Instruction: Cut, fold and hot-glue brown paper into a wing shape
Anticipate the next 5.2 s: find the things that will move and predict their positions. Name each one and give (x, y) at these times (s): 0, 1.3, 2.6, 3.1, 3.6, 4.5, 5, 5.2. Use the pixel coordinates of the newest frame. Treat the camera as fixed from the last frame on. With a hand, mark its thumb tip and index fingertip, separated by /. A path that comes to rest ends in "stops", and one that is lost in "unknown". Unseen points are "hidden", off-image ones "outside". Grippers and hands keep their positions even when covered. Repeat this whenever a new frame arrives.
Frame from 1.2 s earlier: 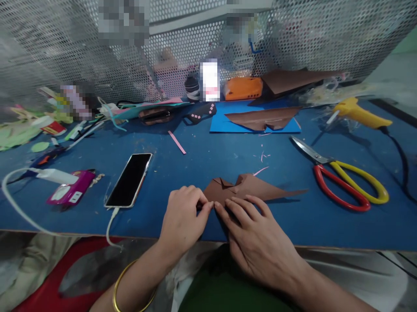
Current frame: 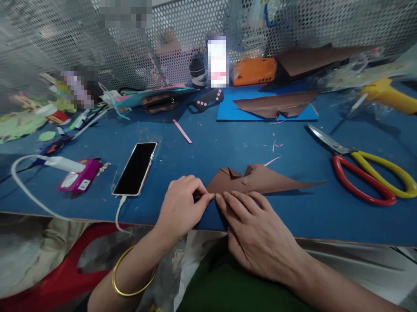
left hand: (209, 191)/(203, 200) (216, 216)/(215, 195) (215, 218)/(212, 195) (221, 222)/(216, 192) (267, 231)/(254, 192) (244, 220)/(237, 192) (202, 221)/(202, 194) (212, 217)/(208, 192)
right hand: (227, 227)/(215, 196) (228, 227)/(216, 199) (235, 222)/(226, 192) (295, 210)/(284, 184) (306, 209)/(298, 183) (291, 210)/(286, 187) (307, 208)/(300, 186) (312, 207)/(301, 187)

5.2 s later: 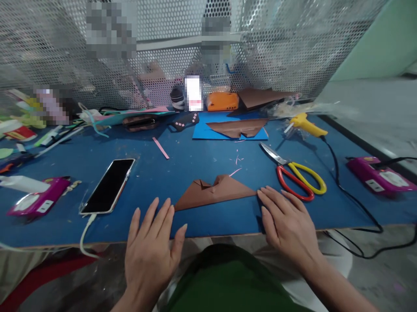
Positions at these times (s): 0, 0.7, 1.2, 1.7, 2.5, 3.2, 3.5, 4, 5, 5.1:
left hand: (184, 226)/(180, 203) (221, 224)/(216, 197) (207, 213)/(212, 200) (207, 204)/(211, 202) (210, 202)/(213, 202) (208, 201)/(213, 202) (206, 196)/(209, 203) (207, 195)/(206, 201) (213, 201)/(219, 196) (214, 205)/(219, 195)
right hand: (263, 208)/(255, 193) (257, 206)/(248, 192) (252, 204)/(242, 195) (228, 202)/(224, 202) (225, 200)/(221, 202) (225, 195)/(220, 202) (225, 194)/(220, 202) (228, 195)/(222, 195) (227, 194)/(223, 188) (226, 194)/(223, 190)

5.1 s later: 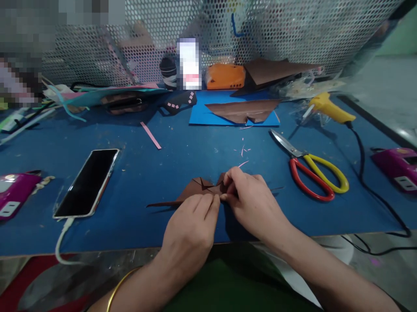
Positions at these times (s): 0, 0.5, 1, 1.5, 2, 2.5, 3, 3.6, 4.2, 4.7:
left hand: (215, 209)/(221, 196) (227, 226)/(224, 196) (228, 224)/(226, 195) (227, 223)/(225, 195) (231, 227)/(233, 194) (235, 225)/(236, 194) (237, 227)/(238, 196) (235, 225)/(237, 194) (235, 227)/(225, 197) (181, 204)/(184, 207)
right hand: (229, 193)/(226, 189) (239, 191)/(238, 189) (237, 190)/(239, 186) (246, 189)/(248, 186) (250, 187)/(252, 185) (259, 188)/(254, 180) (248, 220)/(235, 197) (268, 216)/(263, 190) (243, 229)/(237, 198) (231, 211)/(221, 199)

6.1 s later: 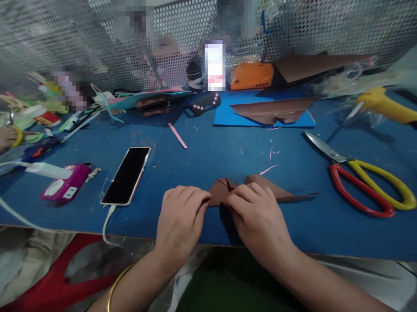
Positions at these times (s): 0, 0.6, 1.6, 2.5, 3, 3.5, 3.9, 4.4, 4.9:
folded brown paper wing: (240, 192) (240, 193) (241, 194) (242, 192) (244, 191) (244, 191) (243, 191) (249, 183) (245, 137)
left hand: (205, 199)/(210, 201) (229, 234)/(222, 203) (209, 235)/(208, 207) (229, 232)/(228, 203) (230, 232)/(229, 203) (254, 237)/(238, 199) (226, 208)/(234, 199) (235, 188)/(232, 192) (227, 130)/(226, 141)
right hand: (233, 199)/(224, 208) (238, 227)/(220, 205) (241, 225)/(223, 203) (252, 220)/(239, 197) (303, 217)/(291, 197) (302, 213)/(294, 196) (279, 205)/(266, 198) (281, 183)/(266, 184) (334, 96)/(303, 105)

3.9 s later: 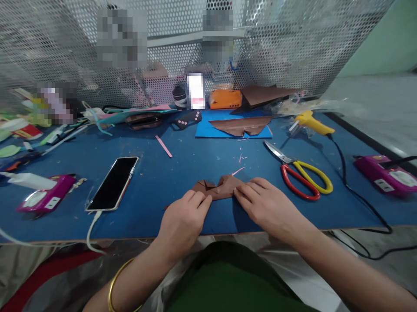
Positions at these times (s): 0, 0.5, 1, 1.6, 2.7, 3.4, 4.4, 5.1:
folded brown paper wing: (218, 190) (221, 182) (215, 147) (216, 155) (221, 185) (226, 204) (224, 201) (224, 201)
left hand: (203, 204)/(210, 197) (209, 186)/(208, 190) (201, 141)/(201, 150) (208, 150)/(209, 157) (216, 191)/(220, 187) (215, 221)/(218, 215) (213, 203)/(213, 213) (215, 211)/(218, 209)
right hand: (244, 198)/(237, 194) (243, 180)/(234, 183) (265, 119)/(254, 124) (225, 156)/(223, 153) (245, 185)/(233, 182) (250, 218)/(236, 212) (237, 202)/(236, 212) (239, 199)/(239, 210)

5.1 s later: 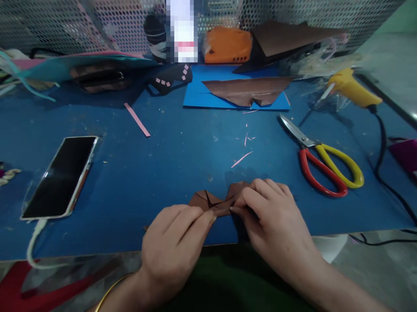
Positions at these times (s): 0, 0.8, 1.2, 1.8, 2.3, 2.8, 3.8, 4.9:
folded brown paper wing: (222, 204) (224, 203) (224, 202) (227, 202) (226, 203) (224, 207) (224, 208) (222, 216)
left hand: (211, 220)/(214, 216) (233, 235)/(235, 211) (232, 232)/(235, 211) (237, 236)/(239, 209) (219, 237)/(225, 213) (168, 244)/(182, 223) (194, 250)/(195, 223) (170, 246)/(176, 244)
right hand: (243, 200)/(242, 215) (251, 231)/(235, 208) (281, 219)/(271, 200) (247, 236)/(239, 207) (249, 232)/(242, 206) (250, 231)/(242, 207) (250, 232)/(241, 210) (246, 235)/(231, 219)

